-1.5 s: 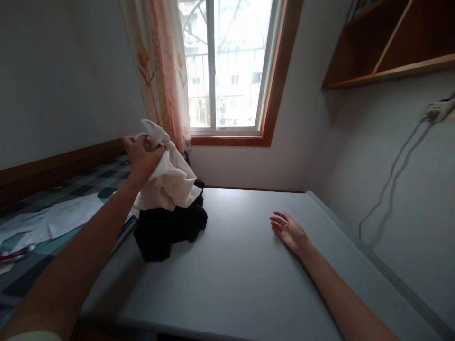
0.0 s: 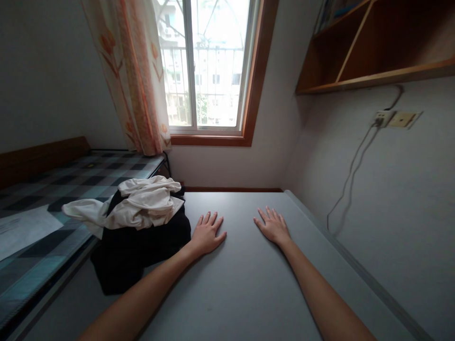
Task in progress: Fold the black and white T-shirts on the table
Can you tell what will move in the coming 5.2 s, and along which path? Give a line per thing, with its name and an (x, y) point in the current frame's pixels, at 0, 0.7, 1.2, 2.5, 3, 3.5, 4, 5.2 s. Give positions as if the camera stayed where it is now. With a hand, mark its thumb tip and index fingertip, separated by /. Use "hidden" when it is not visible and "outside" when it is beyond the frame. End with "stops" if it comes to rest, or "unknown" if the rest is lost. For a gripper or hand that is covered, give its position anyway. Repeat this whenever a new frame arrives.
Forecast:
white T-shirt: (146, 204) (146, 204) (146, 204) (151, 203) (243, 225) (243, 225) (244, 229) (249, 248)
right hand: (255, 219)/(259, 209) (256, 220)/(260, 210) (257, 220)/(260, 211) (258, 221)/(260, 212) (268, 212)/(263, 208) (280, 213)/(277, 209) (272, 220)/(267, 213) (290, 251)/(287, 243)

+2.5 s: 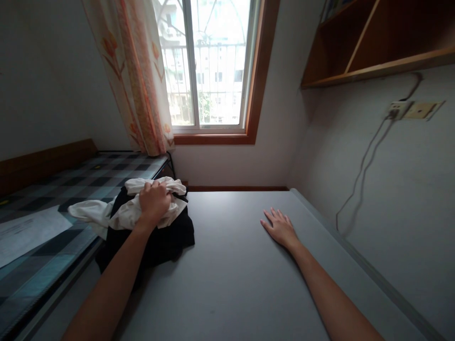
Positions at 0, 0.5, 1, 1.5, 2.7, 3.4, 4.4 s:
white T-shirt: (153, 204) (246, 226) (247, 225) (248, 230) (253, 250) (265, 257) (261, 227)
left hand: (169, 191)/(167, 187) (228, 237)/(231, 219) (224, 227)/(227, 222) (218, 226)/(209, 206) (198, 234)/(196, 230) (207, 234)/(204, 231) (207, 196)/(210, 199)
right hand: (262, 221)/(265, 211) (273, 212)/(267, 208) (286, 213)/(283, 209) (278, 221)/(272, 212) (297, 253)/(293, 245) (349, 286)/(328, 269) unknown

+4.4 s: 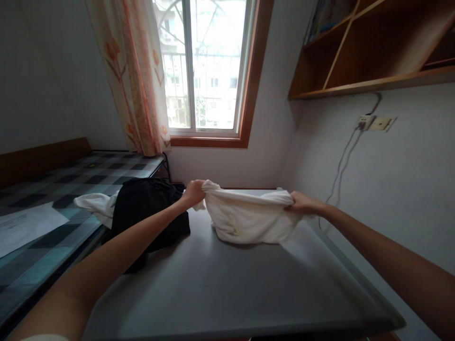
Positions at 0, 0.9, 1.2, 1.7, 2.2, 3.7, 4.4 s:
white T-shirt: (249, 216) (283, 240) (269, 270) (261, 271) (254, 254) (247, 249) (248, 251)
left hand: (203, 191)/(206, 193) (215, 166)/(218, 169) (211, 211)/(210, 207) (227, 215)/(229, 217) (224, 187)/(221, 192) (199, 193)/(198, 191) (197, 193)/(194, 192)

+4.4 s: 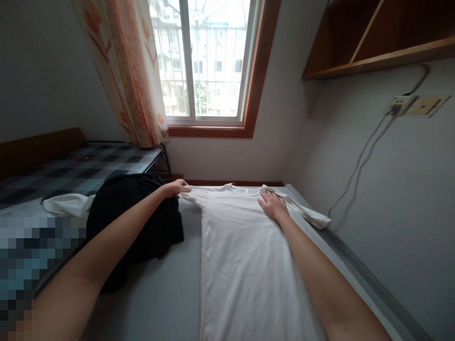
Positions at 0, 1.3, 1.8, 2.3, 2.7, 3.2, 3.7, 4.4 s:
white T-shirt: (250, 258) (250, 258) (257, 261) (248, 252) (252, 252) (260, 256) (263, 255) (258, 251)
left hand: (193, 191)/(190, 190) (211, 206)/(208, 209) (223, 197)/(224, 196) (234, 200)/(230, 191) stops
right hand: (259, 199)/(261, 191) (261, 198)/(261, 191) (301, 196)/(300, 197) (250, 193)/(258, 187) (270, 187)/(269, 186) (311, 209)/(315, 209) (324, 178)/(322, 176) (283, 187)/(281, 186)

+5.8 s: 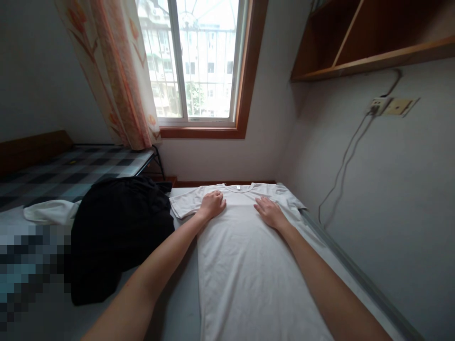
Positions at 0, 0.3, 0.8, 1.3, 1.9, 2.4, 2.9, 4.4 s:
left hand: (225, 200)/(223, 200) (225, 207)/(224, 200) (231, 219)/(226, 205) (232, 214)/(227, 201) (230, 215)/(226, 201) (229, 212)/(225, 201) (238, 224)/(234, 208) (180, 187)/(175, 181)
right hand: (255, 205)/(255, 199) (259, 207)/(260, 201) (264, 211)/(267, 203) (264, 206)/(267, 198) (251, 193)/(256, 188) (258, 197)/(262, 192) (270, 211)/(275, 204) (268, 212)/(270, 203)

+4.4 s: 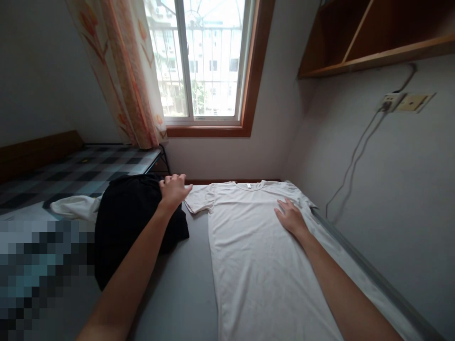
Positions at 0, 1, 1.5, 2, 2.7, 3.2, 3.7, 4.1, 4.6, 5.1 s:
black T-shirt with yellow print: (135, 210) (145, 195) (180, 195) (225, 158) (237, 206) (248, 208) (255, 189) (264, 205) (269, 214) (238, 234)
left hand: (191, 184)/(186, 178) (207, 171)/(205, 173) (209, 183)/(212, 177) unknown
right hand: (277, 209)/(278, 201) (212, 218)/(216, 183) (189, 181)/(185, 179) (253, 127)/(241, 121) (271, 196)/(276, 202) (221, 203)/(217, 198) (270, 149)/(268, 150) (299, 160)/(294, 165) (300, 179)/(294, 179) (253, 190)/(248, 189)

